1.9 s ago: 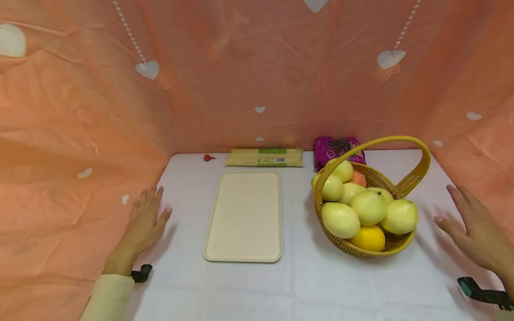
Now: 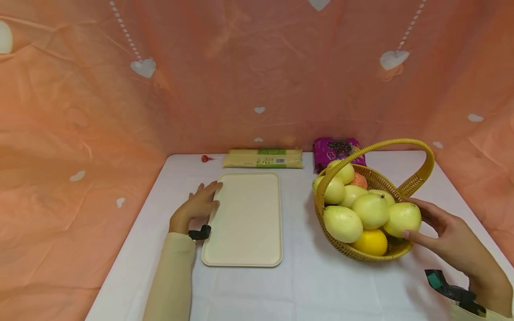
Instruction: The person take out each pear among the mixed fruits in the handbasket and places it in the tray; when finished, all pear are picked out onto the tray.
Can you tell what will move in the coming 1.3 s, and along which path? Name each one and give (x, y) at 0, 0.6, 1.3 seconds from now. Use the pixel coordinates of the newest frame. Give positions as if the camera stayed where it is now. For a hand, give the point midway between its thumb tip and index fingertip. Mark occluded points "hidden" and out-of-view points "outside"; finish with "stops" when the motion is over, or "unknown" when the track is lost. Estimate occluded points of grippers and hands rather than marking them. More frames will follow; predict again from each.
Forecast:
pale yellow pear: (402, 219) (424, 212) (406, 195)
right hand: (400, 215) (422, 209) (406, 193)

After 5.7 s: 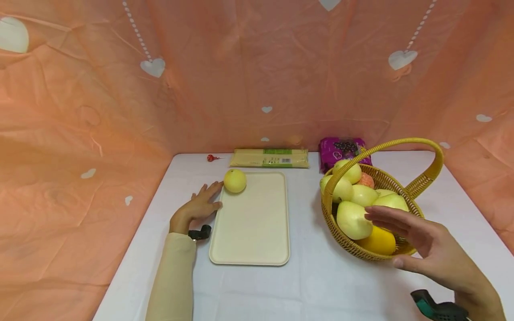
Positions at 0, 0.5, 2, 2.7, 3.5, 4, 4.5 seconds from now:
pale yellow pear: (390, 210) (390, 210) (397, 206) (393, 203) (325, 182) (277, 176) (260, 177)
right hand: (379, 236) (422, 223) (393, 202) (390, 202) (320, 183) (270, 176) (254, 176)

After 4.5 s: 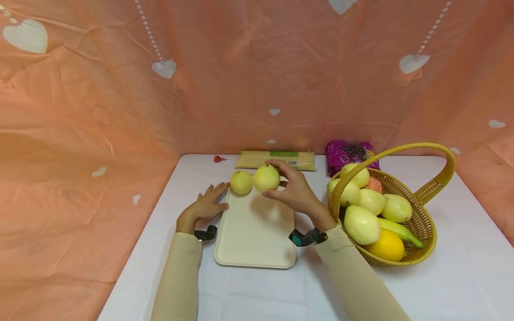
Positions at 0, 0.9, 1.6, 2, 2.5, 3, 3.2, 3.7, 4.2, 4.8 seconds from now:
right hand: (261, 177) (260, 178) (262, 181) (268, 185) (288, 216) (358, 233) (384, 235) (389, 227) (363, 225) (347, 221)

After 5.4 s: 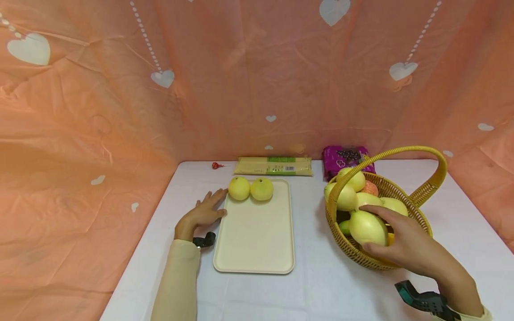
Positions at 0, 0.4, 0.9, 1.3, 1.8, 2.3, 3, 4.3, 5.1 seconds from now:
pale yellow pear: (368, 229) (375, 226) (353, 220) (337, 213) (305, 206) (275, 201) (243, 205) (236, 207) (235, 207)
right hand: (357, 227) (366, 224) (346, 220) (330, 214) (296, 208) (267, 202) (236, 206) (229, 207) (235, 209)

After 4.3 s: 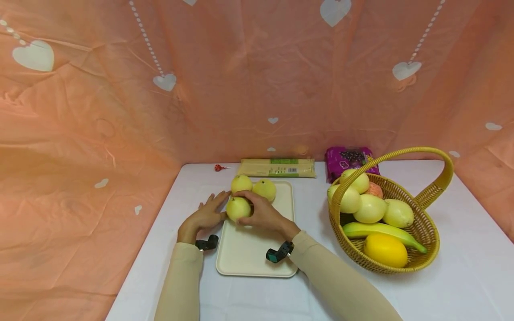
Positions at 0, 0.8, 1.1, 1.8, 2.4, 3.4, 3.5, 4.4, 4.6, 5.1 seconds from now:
right hand: (232, 209) (238, 212) (249, 216) (321, 248) (395, 229) (354, 198) (352, 197) (335, 202) (334, 202) (347, 202)

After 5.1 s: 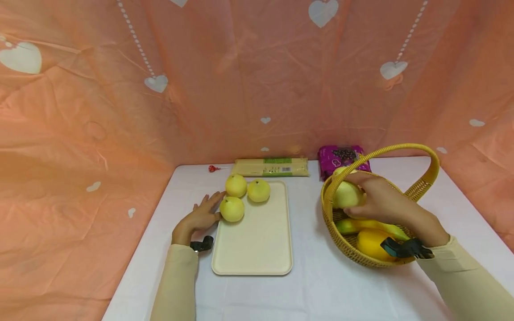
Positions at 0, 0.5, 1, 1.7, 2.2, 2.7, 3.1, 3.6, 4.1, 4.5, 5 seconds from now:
pale yellow pear: (345, 195) (373, 207) (339, 215) (281, 212) (265, 210) (260, 210) stops
right hand: (340, 199) (365, 206) (333, 216) (275, 212) (260, 211) (253, 209) (251, 209) (250, 207) (255, 208) (266, 223) (317, 236)

